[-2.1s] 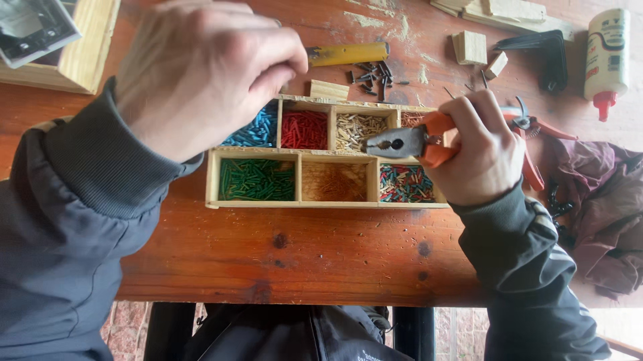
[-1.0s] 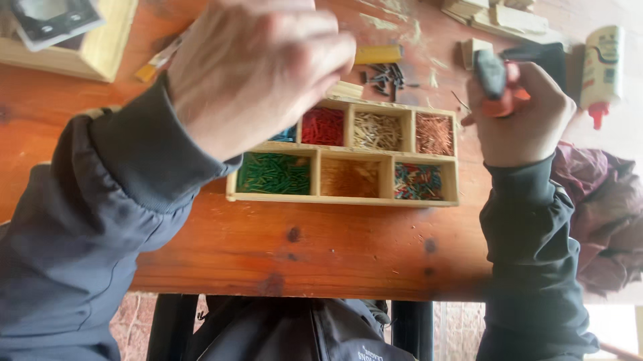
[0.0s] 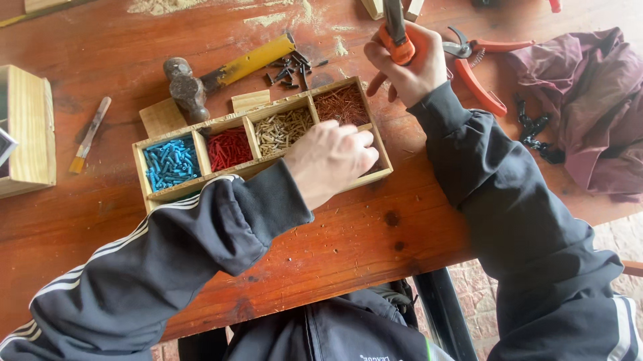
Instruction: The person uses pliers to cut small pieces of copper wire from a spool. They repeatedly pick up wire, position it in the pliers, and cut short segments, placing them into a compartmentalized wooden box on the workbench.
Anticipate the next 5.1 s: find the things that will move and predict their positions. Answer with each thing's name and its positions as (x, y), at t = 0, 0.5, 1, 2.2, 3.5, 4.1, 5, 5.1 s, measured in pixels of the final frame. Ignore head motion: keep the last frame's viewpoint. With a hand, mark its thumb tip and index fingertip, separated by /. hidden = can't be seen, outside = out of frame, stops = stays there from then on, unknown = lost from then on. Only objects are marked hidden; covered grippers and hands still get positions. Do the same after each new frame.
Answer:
orange-handled combination pliers: (399, 42) (400, 37) (401, 39) (403, 42) (397, 54) (423, 28) (412, 36) (414, 35)
small wire snippet: hidden hidden (348, 147) (240, 138) hidden hidden hidden hidden
left hand: (359, 149)/(351, 166) (360, 149)/(360, 156) (343, 149)/(357, 147) (245, 144)/(239, 137) (190, 129)/(190, 125) (345, 140)/(332, 167) (349, 158)/(338, 151) (344, 158)/(338, 153)
right hand: (366, 49)/(383, 55) (366, 49)/(379, 55) (367, 51)/(377, 57) (370, 57)/(372, 56) (368, 65)/(371, 63) (392, 31)/(391, 49) (382, 39)/(383, 54) (383, 39)/(383, 54)

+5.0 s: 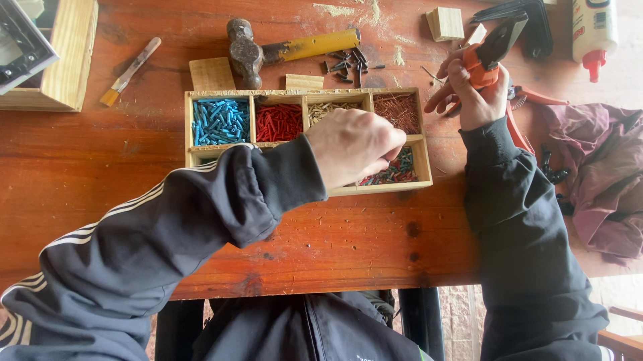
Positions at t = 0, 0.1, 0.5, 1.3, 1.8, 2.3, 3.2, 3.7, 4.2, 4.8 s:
orange-handled combination pliers: (480, 66) (481, 66) (479, 66) (415, 130) (385, 146) (378, 148) (379, 151) (380, 152) (402, 138) (385, 152)
blue insulated wire snippet: hidden hidden hidden (344, 149) hidden hidden hidden hidden (336, 167) (317, 142)
left hand: (387, 163)/(380, 154) (384, 162)/(381, 156) (378, 158)/(381, 161) (336, 155)/(324, 133) (333, 163)/(318, 146) (326, 159)/(312, 150) (332, 162)/(308, 153) (331, 162)/(309, 157) (334, 167)/(312, 156) (313, 143)/(305, 134)
right hand: (452, 61)/(445, 75) (452, 61)/(444, 75) (449, 62)/(445, 75) (398, 119)/(401, 97) (389, 123)/(380, 115) (381, 124)/(373, 118) (389, 145)/(374, 123) (386, 133)/(377, 127) (401, 115)/(389, 116) (400, 128)/(380, 121)

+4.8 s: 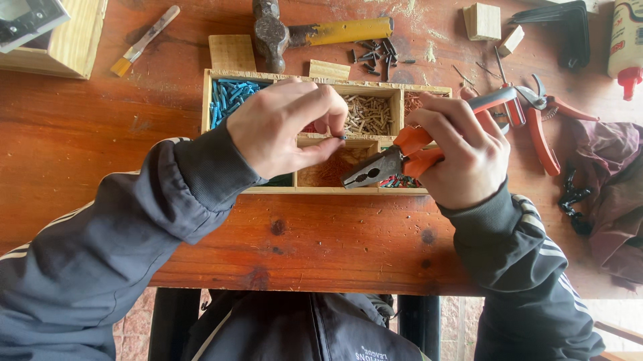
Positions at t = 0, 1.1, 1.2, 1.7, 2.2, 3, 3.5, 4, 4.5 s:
orange-handled combination pliers: (412, 153) (448, 130) (447, 129) (467, 114) (502, 85) (501, 86) (502, 84) (500, 88) (457, 137)
blue insulated wire snippet: (343, 136) (301, 69) (279, 70) hidden hidden hidden hidden hidden hidden
white insulated wire snippet: hidden hidden hidden hidden hidden hidden hidden (417, 155) (349, 153)
left hand: (337, 137)/(333, 128) (303, 76)/(300, 67) (284, 74)/(278, 68) (293, 96)/(271, 92) (396, 156)/(377, 173) (400, 150)/(395, 167) (412, 140)/(389, 155) (409, 153)/(406, 150) (349, 152)/(358, 148)
right hand: (431, 130)/(411, 120) (461, 110)/(444, 97) (456, 108)/(442, 97) (454, 96)/(457, 84) (470, 73)/(485, 67) (468, 78)/(481, 77) (467, 76)/(480, 76) (468, 77)/(484, 78) (412, 123)/(449, 97)

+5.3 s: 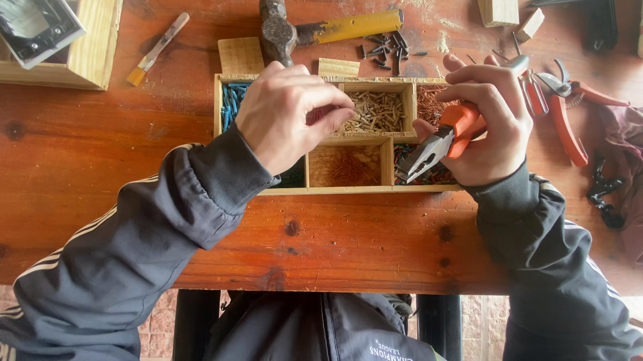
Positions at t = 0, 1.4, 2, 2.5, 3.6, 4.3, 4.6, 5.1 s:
orange-handled combination pliers: (455, 130) (525, 116) (514, 114) (520, 110) (457, 131) (460, 128) (485, 124) (510, 120)
white insulated wire snippet: hidden hidden hidden hidden (369, 153) (362, 103) hidden hidden
left hand: (355, 113)/(344, 111) (414, 146)/(404, 160) (413, 144)/(410, 158) (423, 141)/(416, 151) (371, 153)/(361, 134) (358, 100)/(342, 96) (385, 136)/(383, 125) (432, 147)/(414, 144)
right hand: (414, 119)/(441, 94) (474, 106)/(513, 75) (461, 104)/(501, 80) (473, 96)/(507, 77) (441, 116)/(454, 99) (450, 125)/(454, 98) (450, 104)/(477, 92) (475, 100)/(495, 93)

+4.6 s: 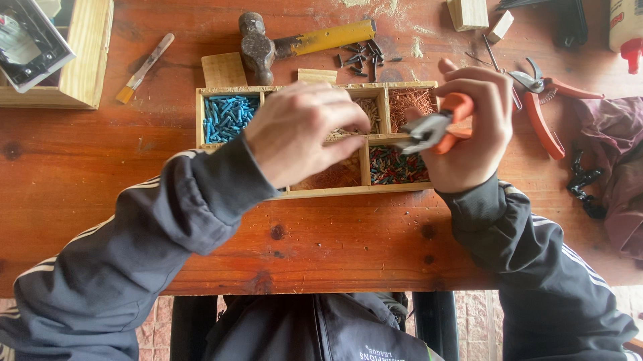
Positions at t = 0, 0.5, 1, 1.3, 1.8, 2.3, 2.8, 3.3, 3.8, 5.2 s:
orange-handled combination pliers: (449, 122) (471, 118) (478, 120) (473, 120) (472, 117) (446, 125) stops
copper wire snippet: hidden hidden hidden hidden hidden (375, 139) (359, 126) (364, 120) hidden hidden
left hand: (362, 139)/(359, 129) (412, 148)/(394, 146) (399, 144)/(389, 151) (392, 160)/(386, 145) (400, 152)/(389, 146) (375, 135)/(378, 138) (354, 121)/(361, 126) (365, 119)/(360, 118) (365, 116)/(361, 113) (374, 188)/(359, 177)
right hand: (414, 106)/(439, 93) (436, 100)/(455, 93) (443, 98)/(460, 95) (440, 97)/(456, 95) (437, 97)/(454, 96) (405, 111)/(432, 98) (403, 112)/(430, 100) (403, 111)/(430, 97) (405, 110)/(428, 97) (406, 110)/(435, 99)

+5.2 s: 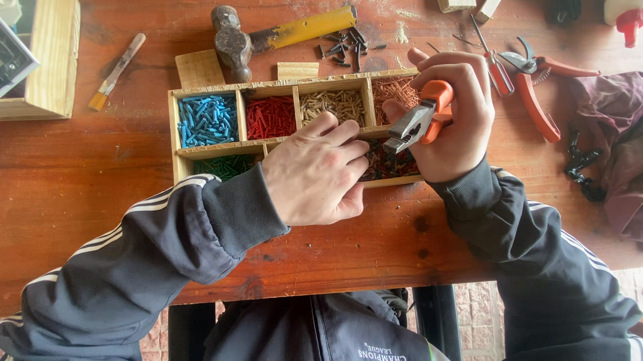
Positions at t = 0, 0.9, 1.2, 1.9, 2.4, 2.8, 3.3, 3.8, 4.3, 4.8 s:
orange-handled combination pliers: (430, 112) (431, 113) (431, 127) (420, 138) (420, 141) (425, 128) (409, 129) (407, 132) (412, 138) (414, 142)
blue insulated wire snippet: hidden (375, 155) (368, 135) (366, 151) (373, 153) (371, 143) hidden hidden hidden hidden
left hand: (361, 182)/(345, 171) (340, 143)/(364, 159) (340, 116)/(358, 139) (367, 161)/(359, 150) (370, 157)/(370, 150) (364, 150)/(372, 140) (366, 163)/(357, 120) (366, 164)/(354, 126) (366, 165)/(352, 130) (370, 171)/(353, 133)
right hand: (386, 100)/(417, 86) (387, 103)/(415, 85) (381, 135)/(411, 88) (377, 149)/(396, 100) (380, 153)/(398, 101) (377, 139)/(407, 88) (399, 114)/(395, 94) (385, 114)/(398, 110) (400, 132)/(405, 117) (402, 133)/(412, 131)

